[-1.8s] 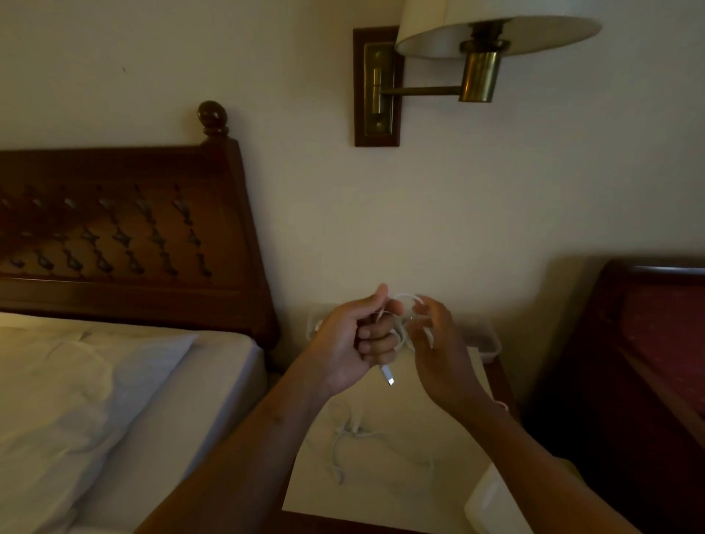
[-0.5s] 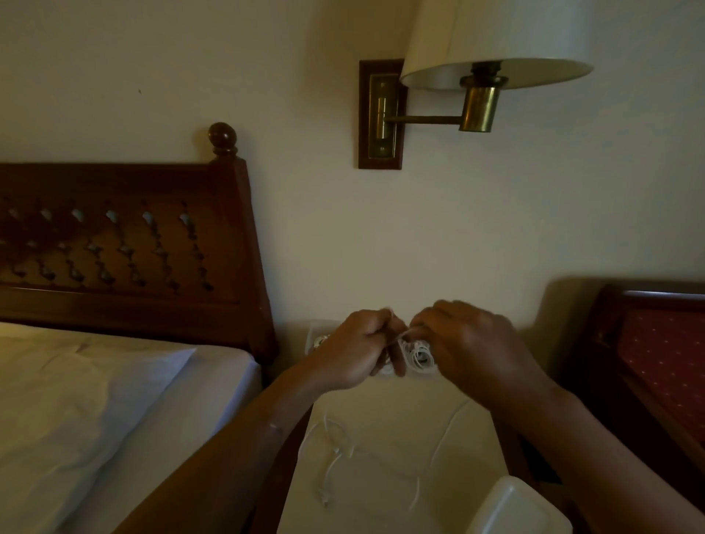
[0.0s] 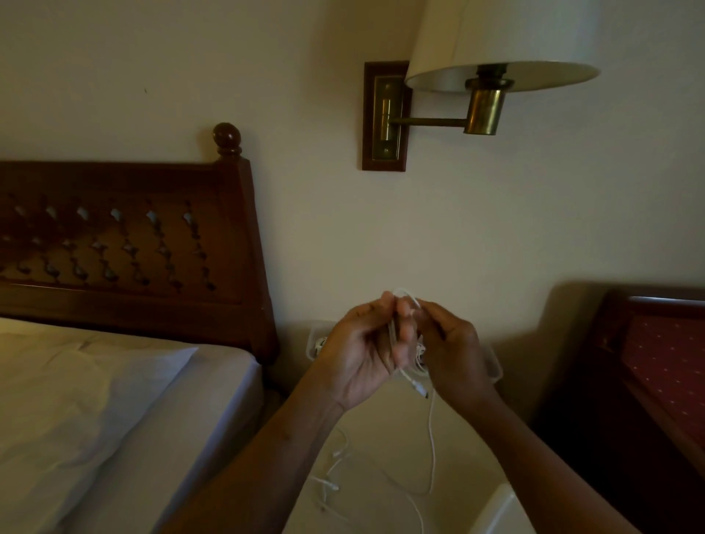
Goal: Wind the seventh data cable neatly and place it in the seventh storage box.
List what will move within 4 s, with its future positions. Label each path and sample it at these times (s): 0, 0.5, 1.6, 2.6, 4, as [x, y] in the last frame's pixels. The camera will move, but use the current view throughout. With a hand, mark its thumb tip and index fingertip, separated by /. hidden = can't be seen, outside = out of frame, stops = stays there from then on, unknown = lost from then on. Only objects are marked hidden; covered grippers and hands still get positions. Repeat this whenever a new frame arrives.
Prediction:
white data cable: [401, 325] [403, 310] [392, 334] [381, 296] [401, 285]
left hand: [396, 298]/[415, 316] [407, 317]/[414, 326] [364, 314]/[368, 339] [382, 268]/[403, 283] [411, 283]/[424, 289]
right hand: [418, 313]/[400, 308] [409, 346]/[399, 348] [427, 408]/[419, 363] [388, 334]/[381, 323] [405, 353]/[390, 338]

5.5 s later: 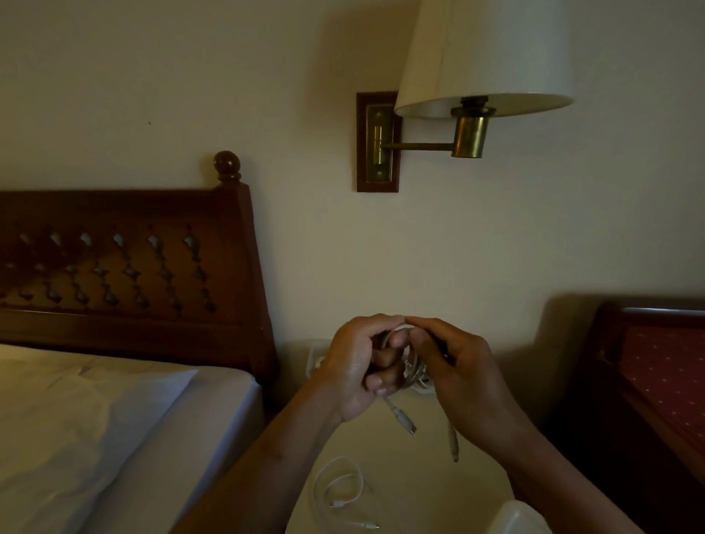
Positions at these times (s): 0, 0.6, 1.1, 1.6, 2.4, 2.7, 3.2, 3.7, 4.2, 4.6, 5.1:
white data cable: [408, 352] [421, 404] [427, 427] [397, 386] [391, 387] [393, 415] [424, 401] [425, 398] [422, 395] [409, 384] [416, 376]
left hand: [400, 318]/[394, 345] [414, 378]/[437, 409] [415, 388]/[418, 415] [378, 356]/[392, 379] [391, 342]/[411, 373] [408, 365]/[423, 410] [418, 375]/[426, 391] [411, 355]/[429, 387] [411, 351]/[417, 381] [394, 340]/[401, 376] [405, 336]/[411, 368]
right hand: [417, 334]/[393, 323] [444, 367]/[435, 355] [438, 384]/[423, 379] [425, 448]/[410, 381] [411, 413]/[399, 409] [407, 388]/[410, 387] [425, 367]/[429, 366] [441, 345]/[443, 349] [432, 360]/[422, 362] [426, 359]/[400, 366] [422, 373]/[430, 339]

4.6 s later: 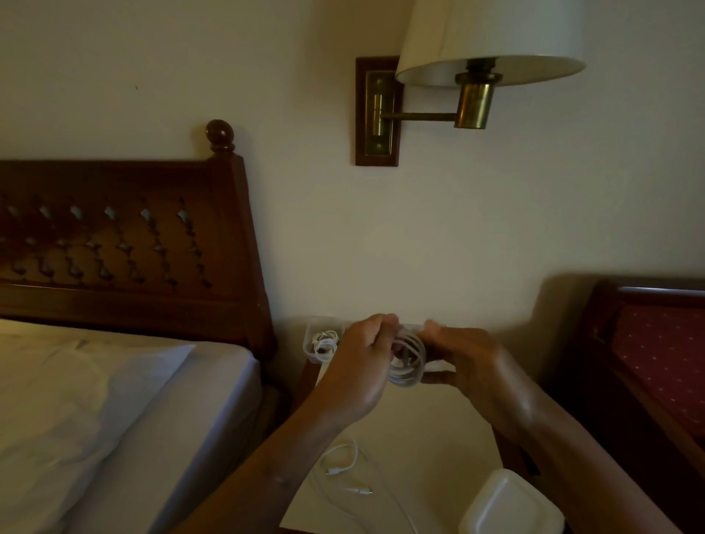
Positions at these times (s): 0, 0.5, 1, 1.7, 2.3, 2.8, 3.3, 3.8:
white data cable: [405, 357] [412, 349] [402, 348] [412, 352] [404, 354] [409, 344] [408, 358] [428, 341]
left hand: [391, 313]/[398, 349] [402, 309]/[408, 341] [401, 330]/[400, 353] [411, 318]/[425, 320] [404, 320]/[397, 346] [408, 304]/[409, 330] [415, 321]/[408, 342] [395, 326]/[408, 329]
right hand: [423, 331]/[397, 339] [418, 346]/[427, 313] [414, 349]/[421, 319] [438, 336]/[427, 333] [424, 343]/[420, 330] [431, 333]/[441, 366] [419, 336]/[400, 352] [447, 325]/[454, 354]

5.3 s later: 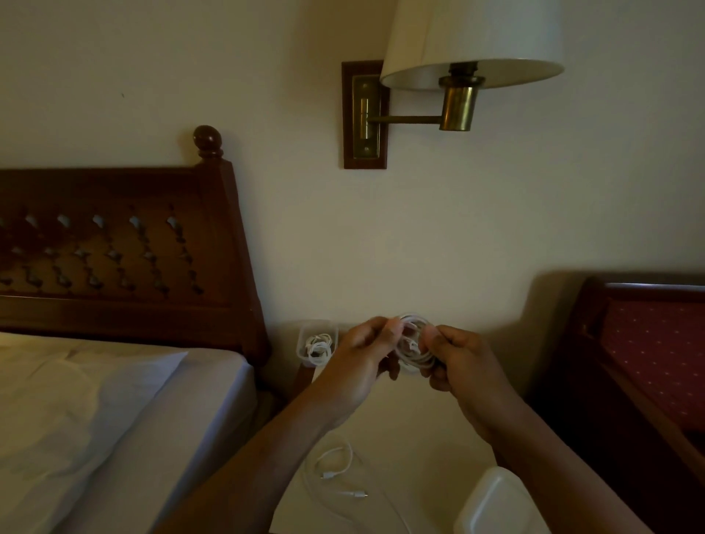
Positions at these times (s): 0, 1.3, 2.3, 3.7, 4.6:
white data cable: [414, 342] [413, 338] [409, 359] [412, 372] [411, 359]
left hand: [395, 321]/[406, 337] [371, 323]/[382, 347] [392, 343]/[410, 357] [384, 354]/[385, 370] [379, 340]/[381, 359]
right hand: [430, 326]/[407, 345] [458, 337]/[461, 350] [413, 348]/[393, 319] [423, 359]/[399, 364] [429, 356]/[413, 349]

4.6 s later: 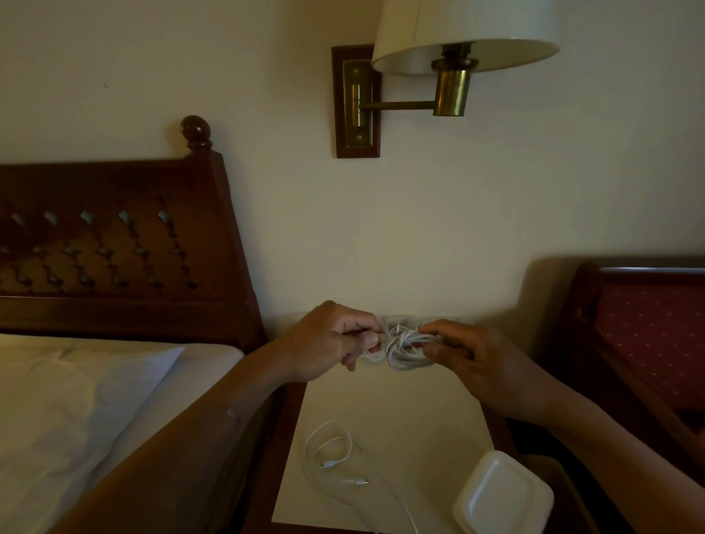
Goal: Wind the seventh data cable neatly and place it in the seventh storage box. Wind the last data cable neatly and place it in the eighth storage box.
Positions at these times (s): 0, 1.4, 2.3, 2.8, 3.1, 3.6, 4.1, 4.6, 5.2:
white data cable: [408, 348] [462, 332] [450, 338] stops
white data cable: [339, 462] [339, 462] [339, 462] [339, 462] [378, 471] [393, 421] [381, 383] [387, 347] [375, 381]
left hand: [375, 330]/[378, 349] [416, 406]/[415, 384] [417, 407]/[415, 386] [361, 416]/[382, 403] [367, 486]/[381, 447] [378, 435]/[362, 389] [354, 372]/[353, 400] [373, 368]/[389, 403] [385, 327]/[395, 347]
right hand: [426, 345]/[409, 338] [473, 330]/[475, 343] [460, 317]/[464, 324] [380, 431]/[391, 453] [401, 462]/[385, 471] [402, 410]/[388, 425] [405, 398]/[406, 358] [402, 346]/[389, 346] [365, 395]/[364, 403]

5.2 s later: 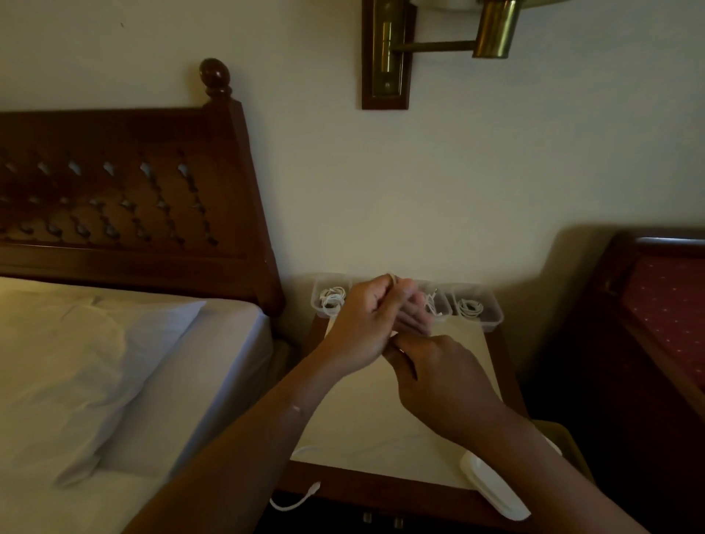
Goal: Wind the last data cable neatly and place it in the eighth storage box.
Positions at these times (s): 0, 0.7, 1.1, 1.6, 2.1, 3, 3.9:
white data cable: [394, 336] [382, 316] [401, 306] [403, 295] [394, 264] [396, 295] [421, 277]
left hand: [409, 281]/[418, 303] [372, 262]/[402, 276] [405, 300]/[408, 319] [404, 292]/[418, 308] [398, 259]/[415, 262] [393, 254]/[423, 255] [426, 248]/[445, 281]
right hand: [386, 347]/[384, 354] [419, 331]/[403, 334] [406, 328]/[409, 332] [416, 289]/[403, 286] [381, 333]/[372, 343] [407, 306]/[385, 305] [455, 248]/[447, 249]

